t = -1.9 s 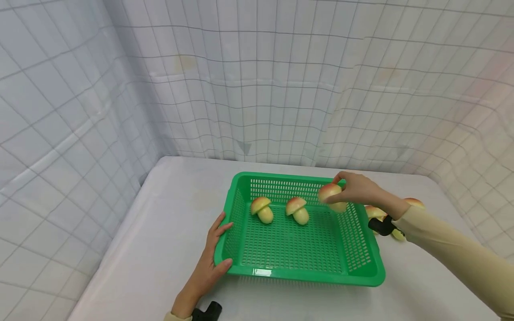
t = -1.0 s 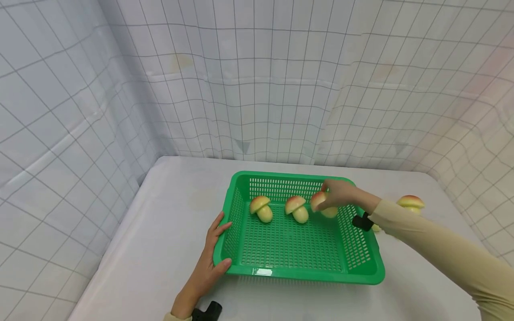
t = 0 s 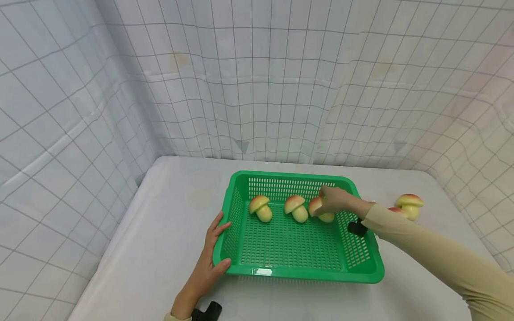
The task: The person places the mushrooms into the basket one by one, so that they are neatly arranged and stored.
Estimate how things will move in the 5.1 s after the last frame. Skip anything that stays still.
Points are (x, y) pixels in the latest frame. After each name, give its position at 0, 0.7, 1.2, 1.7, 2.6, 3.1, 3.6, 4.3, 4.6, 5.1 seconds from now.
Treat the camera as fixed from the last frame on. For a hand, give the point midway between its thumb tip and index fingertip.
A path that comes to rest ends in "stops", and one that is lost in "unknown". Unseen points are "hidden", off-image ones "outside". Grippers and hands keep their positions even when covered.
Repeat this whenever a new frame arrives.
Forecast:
right hand: (308, 205) (309, 205) (310, 204) (336, 172) (408, 189) (406, 191) (405, 195) stops

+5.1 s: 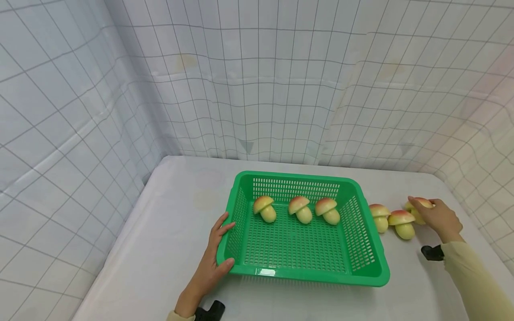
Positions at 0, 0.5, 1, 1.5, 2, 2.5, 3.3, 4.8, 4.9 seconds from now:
red-capped toy mushroom: (418, 210) (422, 209) (426, 205) (428, 200) (427, 190) (415, 184) (384, 190) (330, 214) (325, 215)
right hand: (414, 201) (419, 201) (423, 197) (424, 193) (422, 184) (409, 177) (373, 184) (314, 209) (311, 211)

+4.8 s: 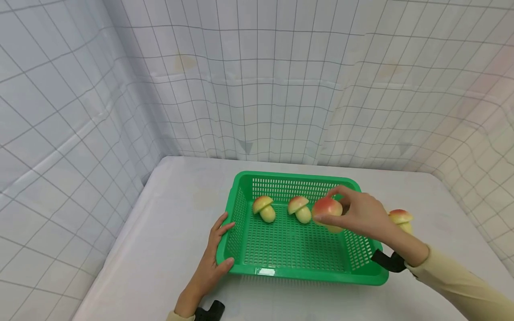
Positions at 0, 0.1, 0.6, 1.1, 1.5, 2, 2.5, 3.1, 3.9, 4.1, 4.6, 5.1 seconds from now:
red-capped toy mushroom: (329, 214) (324, 215) (304, 219) (286, 226) (277, 235) (272, 240) stops
right hand: (313, 209) (310, 210) (286, 214) (271, 221) (261, 230) (256, 235) (255, 236) (255, 237) (275, 226) (291, 213) (366, 173) (401, 199)

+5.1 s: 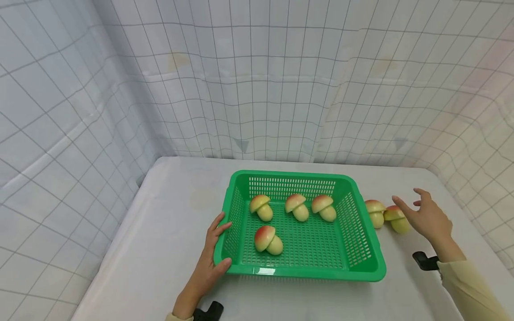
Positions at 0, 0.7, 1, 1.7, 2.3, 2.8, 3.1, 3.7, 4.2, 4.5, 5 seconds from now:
red-capped toy mushroom: (397, 218) (397, 218) (398, 218) (402, 218) (407, 218) (417, 215) (422, 211) (420, 205) (413, 202) (409, 204) (397, 208)
right hand: (397, 195) (393, 210) (392, 212) (396, 214) (402, 214) (411, 211) (416, 206) (414, 200) (407, 197) (401, 197) (387, 202)

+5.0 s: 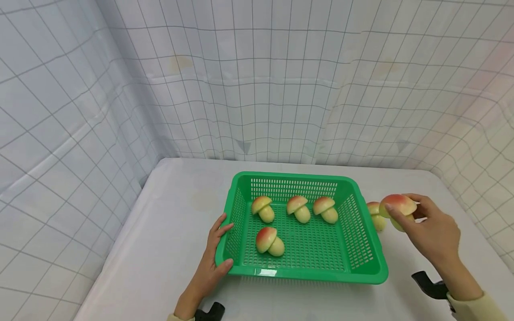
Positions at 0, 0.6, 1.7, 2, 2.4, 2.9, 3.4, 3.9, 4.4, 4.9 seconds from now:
red-capped toy mushroom: (398, 210) (381, 212) (341, 213) (329, 214) (316, 220) (307, 230) (303, 236) stops
right hand: (389, 204) (369, 208) (328, 211) (317, 212) (303, 219) (292, 227) (289, 233) (287, 234) (288, 237) (291, 229)

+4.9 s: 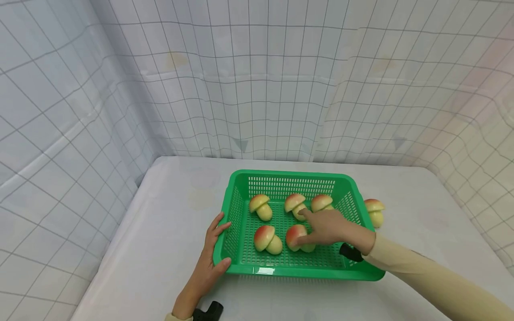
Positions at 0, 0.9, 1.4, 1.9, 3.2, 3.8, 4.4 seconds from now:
right hand: (289, 227) (382, 169) (384, 186) (379, 197) (369, 201) (372, 203) (371, 206)

